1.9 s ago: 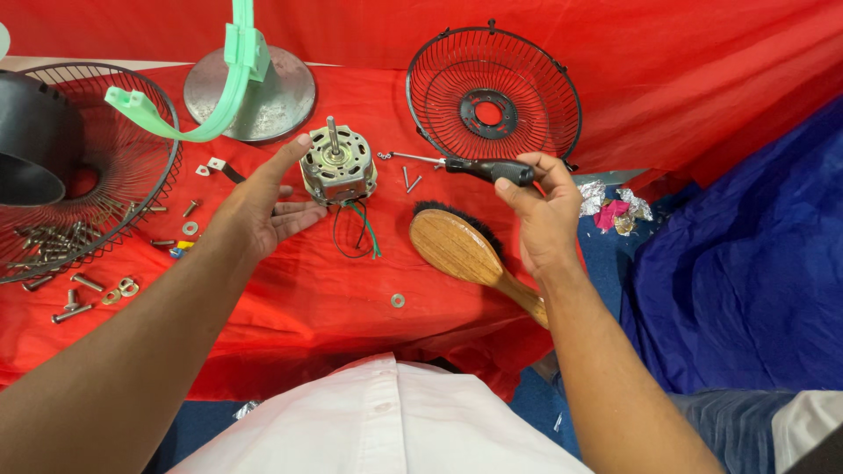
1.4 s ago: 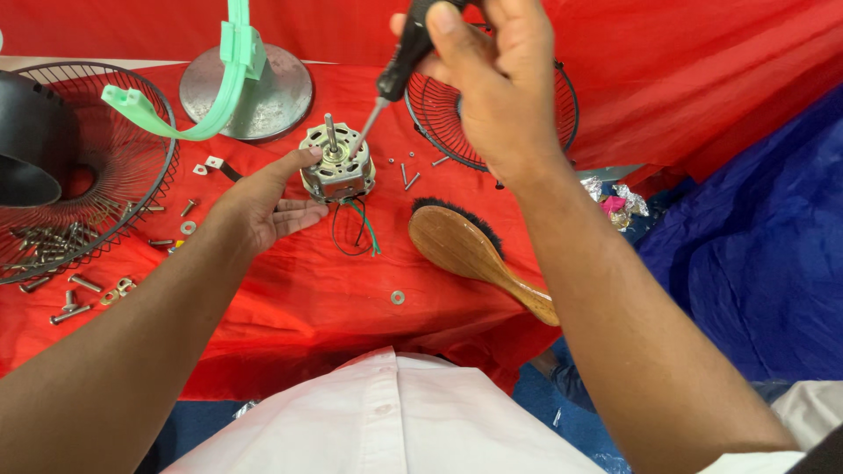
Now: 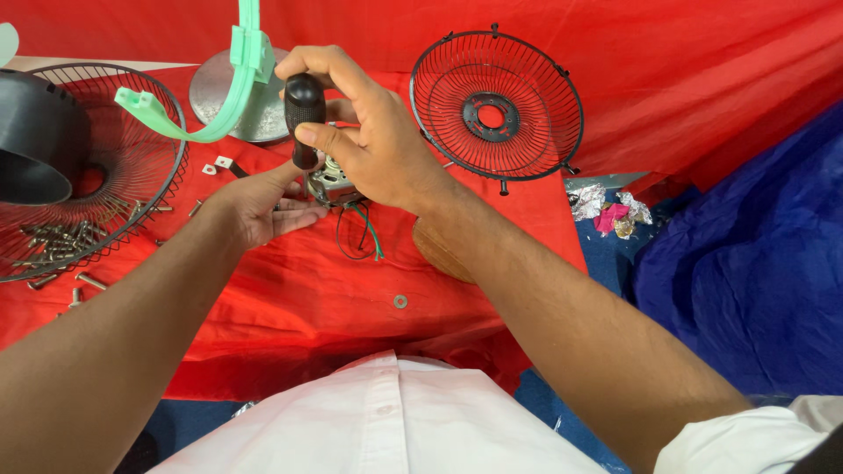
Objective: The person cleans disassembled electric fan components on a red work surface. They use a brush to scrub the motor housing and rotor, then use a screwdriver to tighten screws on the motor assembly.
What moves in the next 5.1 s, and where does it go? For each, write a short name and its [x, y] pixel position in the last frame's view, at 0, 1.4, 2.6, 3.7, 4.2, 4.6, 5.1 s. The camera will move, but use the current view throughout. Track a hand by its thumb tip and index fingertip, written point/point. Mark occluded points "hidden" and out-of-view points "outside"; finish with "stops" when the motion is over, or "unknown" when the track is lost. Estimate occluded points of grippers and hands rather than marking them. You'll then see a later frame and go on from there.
black-handled screwdriver: [306, 129] [306, 117] [302, 95] [299, 96] [299, 91] [297, 91] [296, 100]
right hand: [298, 127]/[291, 76] [297, 111]/[287, 48] [291, 77]/outside [272, 45]/outside [282, 45]/outside [260, 56]/outside [271, 73]/[266, 6]

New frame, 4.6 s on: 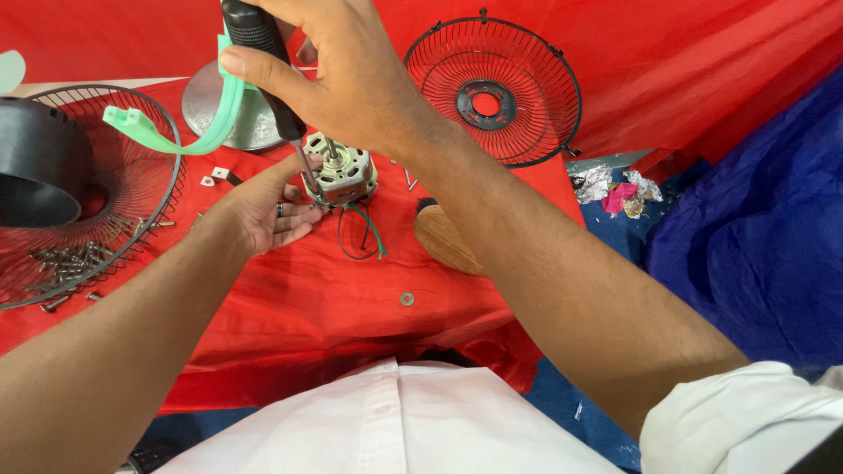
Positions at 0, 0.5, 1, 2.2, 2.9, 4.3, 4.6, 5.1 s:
metal fan motor with wires: [340, 174] [337, 181] [336, 181] [338, 187] stops
left hand: [315, 155]/[306, 193] [320, 163]/[314, 202] stops
right hand: [234, 69]/[233, 4] [247, 84]/[236, 18] [237, 73]/outside [234, 93]/[184, 15] [220, 91]/[193, 18] [225, 109]/[189, 37] [232, 98]/[179, 17] [238, 107]/[175, 27]

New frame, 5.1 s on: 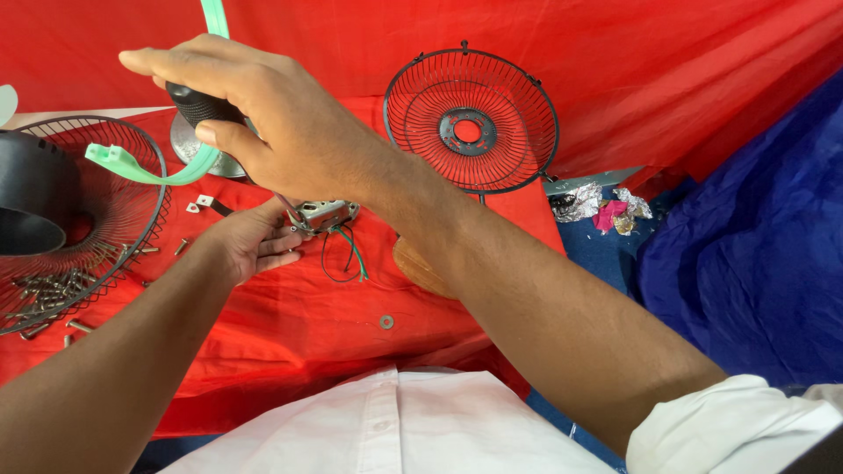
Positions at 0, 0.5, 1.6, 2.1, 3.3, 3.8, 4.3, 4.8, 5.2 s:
black-handled screwdriver: [229, 129] [228, 130] [250, 142] [248, 145] [247, 130] [253, 122] [257, 124] [261, 128] [253, 136]
right hand: [205, 137]/[134, 64] [203, 130]/[143, 59] [223, 116]/[175, 56] [218, 118]/[174, 60] [209, 129]/[167, 70] [206, 117]/[176, 60] [214, 122]/[187, 64] [219, 118]/[195, 57] [220, 125]/[177, 59]

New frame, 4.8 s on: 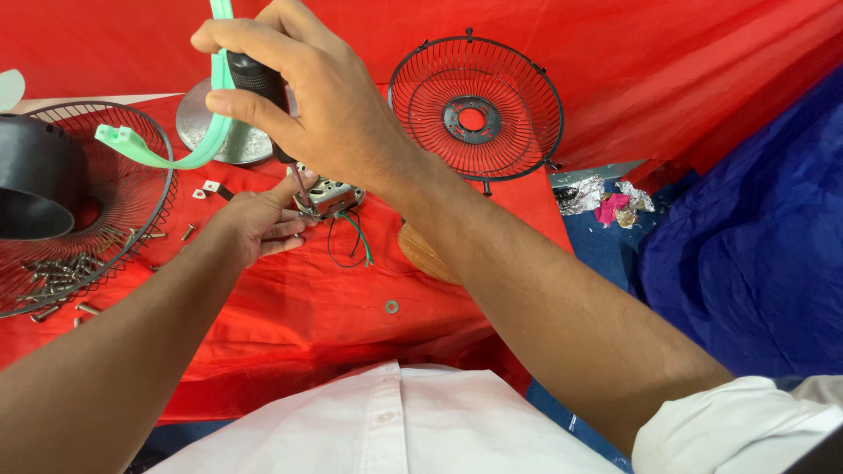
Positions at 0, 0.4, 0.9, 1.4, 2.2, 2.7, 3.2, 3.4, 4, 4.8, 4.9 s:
black-handled screwdriver: [270, 109] [263, 117] [259, 120] [255, 117] [256, 118] [252, 115] [259, 111] [243, 120] [270, 125] [261, 110] [263, 112]
metal fan motor with wires: [331, 194] [331, 189] [331, 192] [330, 195] [331, 201] [325, 210] stops
right hand: [228, 99]/[204, 35] [230, 106]/[186, 36] [219, 107]/[181, 42] [218, 102]/[175, 38] [219, 94]/[180, 38] [220, 100]/[188, 45] [236, 99]/[202, 46] [207, 118]/[173, 63] [217, 117]/[211, 67] [241, 100]/[206, 36] [244, 106]/[212, 37]

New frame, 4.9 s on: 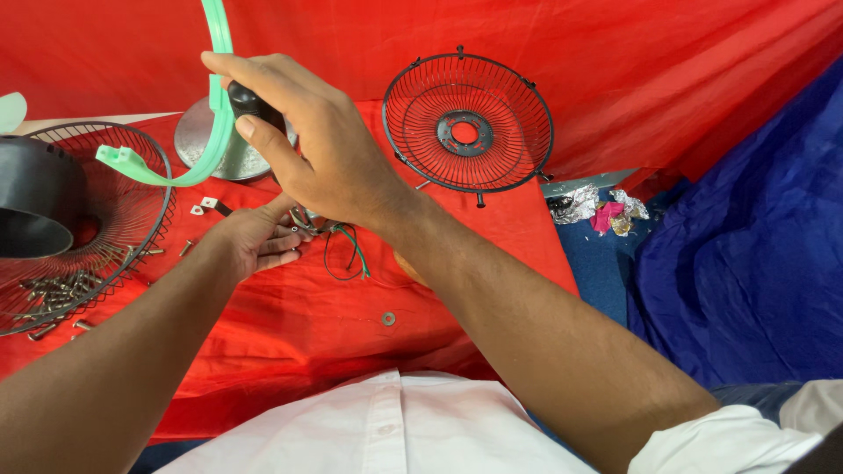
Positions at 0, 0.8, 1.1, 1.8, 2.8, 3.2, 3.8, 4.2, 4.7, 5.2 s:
black-handled screwdriver: [263, 129] [274, 138] [280, 137] [269, 132] [271, 121] [273, 128] [261, 130] stops
right hand: [245, 124]/[214, 60] [252, 122]/[223, 63] [244, 133]/[221, 74] [239, 130]/[206, 61] [252, 110]/[224, 47] [247, 108]/[222, 48] [227, 119]/[205, 68] [238, 111]/[211, 54] [241, 114]/[215, 59] [245, 117]/[213, 59]

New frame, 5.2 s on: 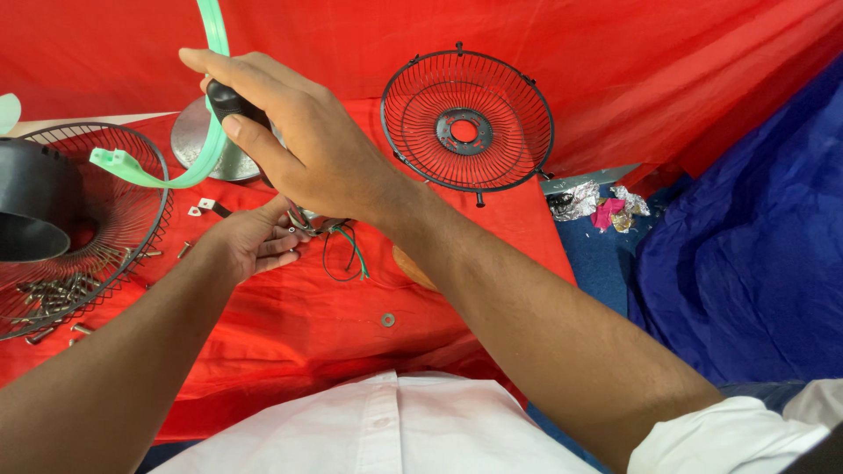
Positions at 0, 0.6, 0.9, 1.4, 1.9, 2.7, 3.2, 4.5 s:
black-handled screwdriver: [249, 129] [259, 133] [254, 126] [265, 142] [266, 139] [261, 144] [268, 142] [261, 148]
metal fan motor with wires: [317, 220] [316, 218] [315, 219] [322, 212] [324, 207] [322, 206] [323, 203] [325, 209]
right hand: [232, 121]/[195, 62] [235, 127]/[203, 66] [235, 124]/[203, 59] [249, 123]/[209, 64] [243, 121]/[203, 57] [230, 144]/[195, 82] [235, 129]/[209, 76] [226, 149]/[187, 87]

